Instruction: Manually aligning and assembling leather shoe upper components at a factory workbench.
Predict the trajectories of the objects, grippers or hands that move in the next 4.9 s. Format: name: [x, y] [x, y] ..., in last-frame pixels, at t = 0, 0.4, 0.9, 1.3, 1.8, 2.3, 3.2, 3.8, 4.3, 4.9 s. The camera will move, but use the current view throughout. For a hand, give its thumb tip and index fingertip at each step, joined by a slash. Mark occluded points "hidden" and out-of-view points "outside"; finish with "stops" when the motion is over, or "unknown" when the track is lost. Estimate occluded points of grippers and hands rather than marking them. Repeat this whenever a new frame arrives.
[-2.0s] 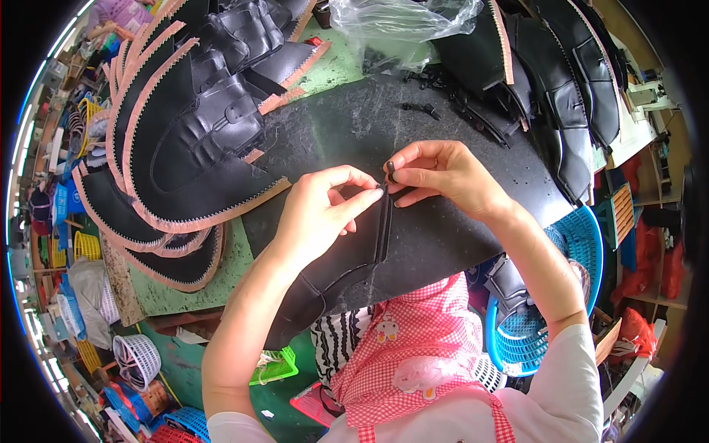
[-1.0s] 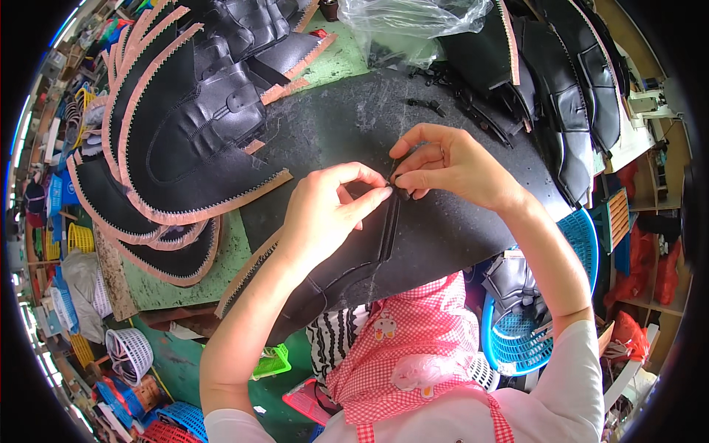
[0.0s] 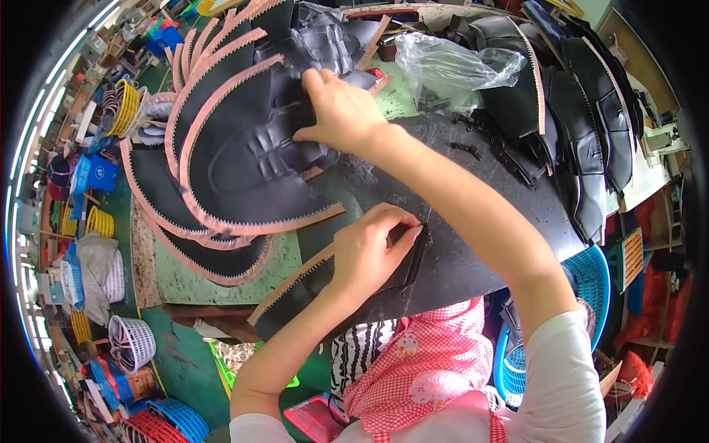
black leather side panel with zipper: [327, 286] [357, 294] [369, 286] [368, 270] [384, 277] [389, 275] [362, 269] [359, 275] [364, 272] [372, 270]
black leather vamp with tan trim: [260, 152] [492, 170] [498, 204] [498, 207] [509, 210] [510, 210] [508, 206] [498, 205] stops
small black zipper slider: [424, 229] [421, 235] hidden hidden hidden hidden [404, 213] [401, 209] [419, 194] [419, 193]
left hand: [415, 228]/[409, 223] [410, 231]/[404, 224] [404, 229]/[398, 221] [428, 223]/[434, 211] [461, 225]/[457, 218] [460, 223]/[456, 219] [382, 213]/[392, 198] [393, 226]/[389, 223] [400, 207]/[398, 209] [414, 203]/[410, 205]
right hand: [303, 121]/[314, 84] [497, 218]/[498, 196] [455, 237]/[461, 217] [469, 202]/[468, 190] [492, 210]/[487, 188] [492, 212]/[479, 204] [455, 217]/[435, 201] [413, 214]/[409, 196] [428, 192]/[418, 185] [427, 187]/[419, 183]

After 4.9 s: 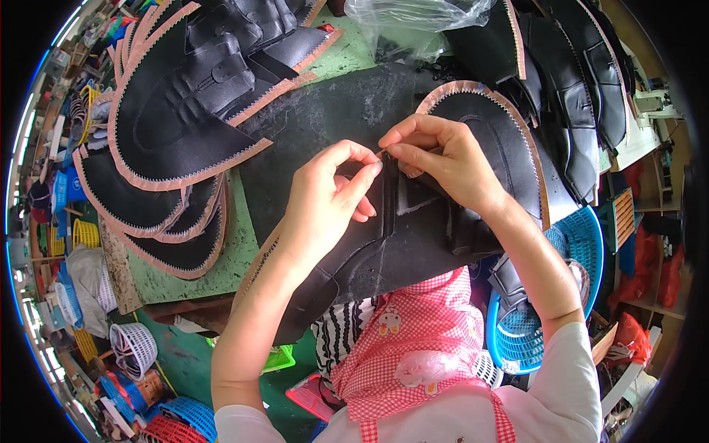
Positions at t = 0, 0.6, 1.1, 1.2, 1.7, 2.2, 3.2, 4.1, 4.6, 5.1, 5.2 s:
black leather side panel with zipper: [335, 248] [335, 250] [335, 252] [337, 251] [338, 237] [348, 235] [331, 244] [346, 244] [346, 244] stops
black leather vamp with tan trim: [479, 164] [479, 164] [479, 164] [484, 165] [475, 170] [485, 174] [482, 176] [480, 178] [472, 181] stops
small black zipper slider: [383, 154] [383, 156] hidden hidden hidden hidden [381, 173] [416, 200] stops
left hand: [378, 166]/[375, 169] [378, 167]/[374, 168] [376, 167]/[373, 168] [375, 168]/[372, 168] [433, 194]/[428, 179] [452, 193]/[440, 187] [370, 165]/[371, 152] [411, 189]/[409, 189] stops
right hand: [394, 147]/[384, 142] [395, 155]/[389, 151] [412, 183]/[412, 162] [426, 185]/[428, 165] [465, 171]/[453, 148] [482, 185]/[479, 180] [442, 208]/[447, 193] [440, 210]/[441, 196] [433, 217]/[436, 203] [434, 212]/[436, 199] [434, 209]/[435, 198]

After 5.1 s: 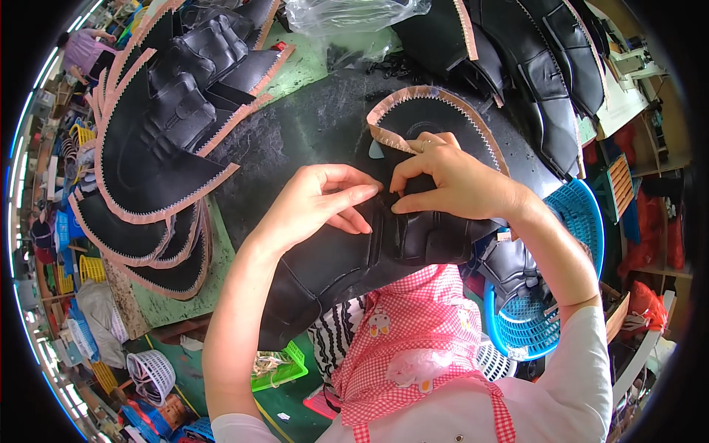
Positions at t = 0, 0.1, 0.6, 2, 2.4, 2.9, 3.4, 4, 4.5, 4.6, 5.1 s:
black leather vamp with tan trim: [436, 174] [435, 174] [433, 176] [437, 183] [437, 184] [437, 186] [437, 186] [435, 187] [431, 191] [430, 191] [413, 195]
left hand: [370, 190]/[375, 190] [371, 189]/[373, 191] [374, 191]/[376, 194] [376, 207]/[374, 202] [374, 205]/[373, 205] [376, 206]/[375, 207] [377, 214]/[376, 208] [379, 201]/[377, 204] [380, 196]/[376, 198] [381, 194]/[376, 196] [359, 190]/[364, 191]
right hand: [400, 211]/[402, 197] [399, 209]/[401, 197] [395, 210]/[399, 200] [394, 210]/[400, 198] [394, 213]/[401, 200] [397, 226]/[403, 211] [394, 225]/[403, 211] [395, 216]/[398, 200] [395, 224]/[397, 214] [393, 221]/[395, 209] [419, 251]/[418, 226]

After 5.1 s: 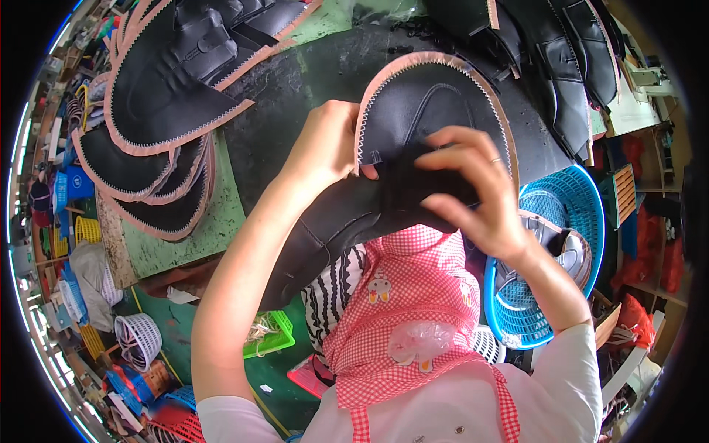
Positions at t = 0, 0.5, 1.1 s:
black leather side panel with zipper: [330, 216] [324, 213] [522, 262]
black leather vamp with tan trim: [433, 142] [428, 146] [578, 237]
left hand: [377, 136]/[381, 139] [343, 100]/[344, 109] [565, 256]/[575, 222]
right hand: [434, 202]/[436, 173] [486, 171]/[516, 146] [574, 267]/[587, 251]

